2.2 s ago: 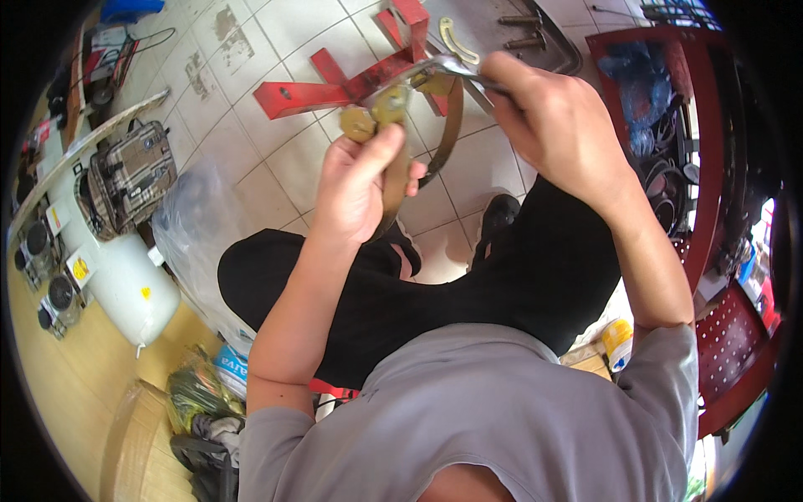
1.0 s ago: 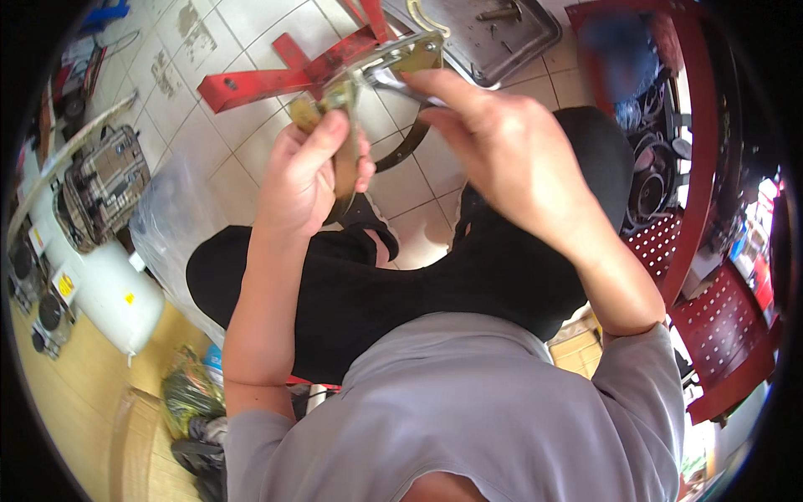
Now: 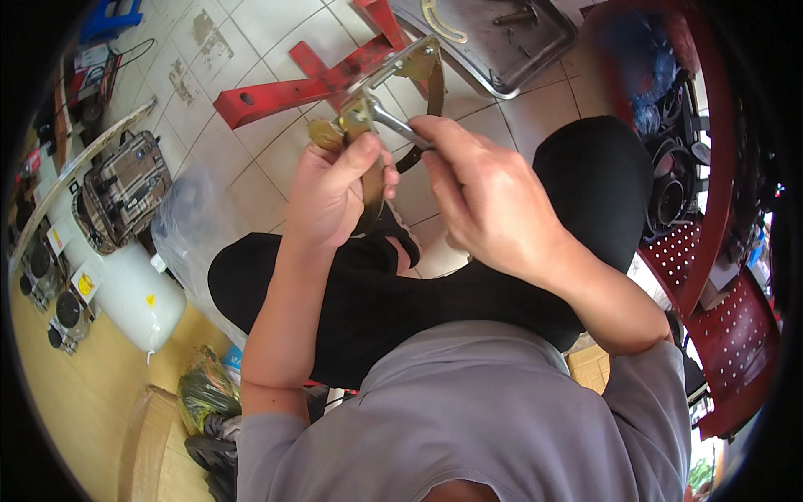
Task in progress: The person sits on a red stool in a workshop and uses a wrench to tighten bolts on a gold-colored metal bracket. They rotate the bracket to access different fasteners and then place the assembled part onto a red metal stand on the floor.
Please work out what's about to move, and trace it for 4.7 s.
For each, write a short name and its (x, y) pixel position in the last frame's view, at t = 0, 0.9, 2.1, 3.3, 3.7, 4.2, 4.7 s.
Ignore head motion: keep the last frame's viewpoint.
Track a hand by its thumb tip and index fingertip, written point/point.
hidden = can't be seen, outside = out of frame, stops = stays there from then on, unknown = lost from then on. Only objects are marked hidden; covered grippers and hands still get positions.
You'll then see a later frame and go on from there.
gold metal bracket with curved arms: (374, 88) (385, 103) (372, 127) (359, 129) (313, 115) stops
silver wrench: (409, 133) (433, 153) (426, 154) (404, 137) (357, 136) stops
left hand: (363, 135)/(376, 134) (378, 123)/(396, 134) (374, 138)/(393, 143) (319, 152)/(347, 163) (269, 155)/(308, 153) (283, 154)/(324, 153) (283, 152)/(327, 153)
right hand: (437, 164)/(420, 129) (445, 173)/(434, 147) (431, 175)/(425, 148) (439, 147)/(447, 139) (311, 140)/(305, 144) (313, 135)/(312, 156) (318, 136)/(307, 146)

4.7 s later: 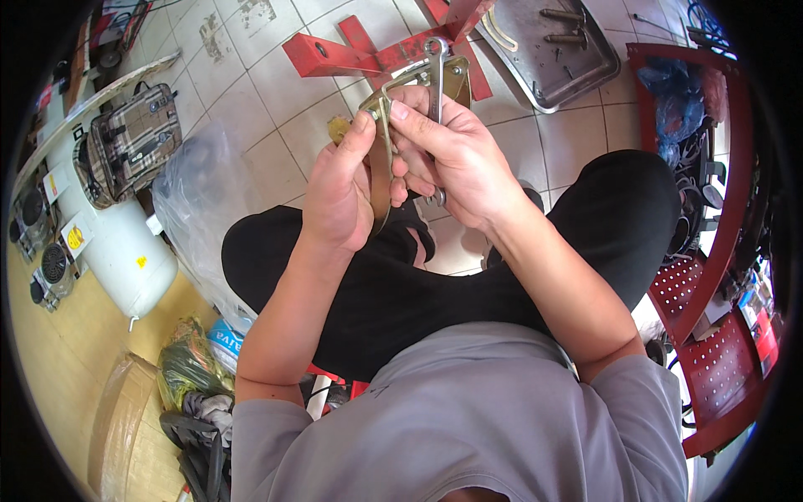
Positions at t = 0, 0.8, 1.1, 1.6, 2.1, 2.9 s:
gold metal bracket with curved arms: (395, 85) (398, 96) (399, 91) (434, 85) (466, 60) (472, 62)
silver wrench: (437, 115) (456, 125) (434, 128) (476, 148) (556, 89) (541, 104)
left hand: (351, 112)/(396, 124) (340, 117)/(387, 134) (334, 117)/(385, 133) (404, 119)/(433, 115) (481, 131)/(487, 125) (454, 177)/(439, 140)
right hand: (400, 103)/(380, 111) (443, 147)/(448, 149) (451, 152)/(461, 141) (449, 163)/(457, 156) (511, 100)/(508, 75) (498, 126)/(521, 103)

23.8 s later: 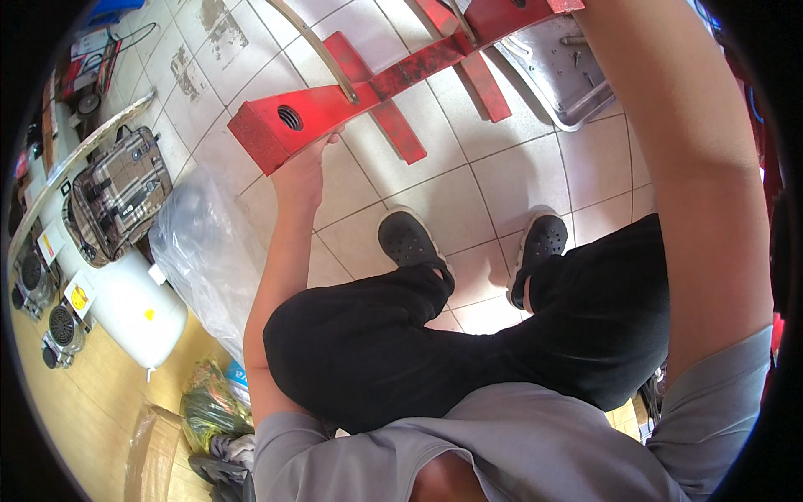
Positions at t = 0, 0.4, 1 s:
left hand: (328, 123)/(321, 104) (359, 142)/(344, 113) (273, 38)/(352, 46)

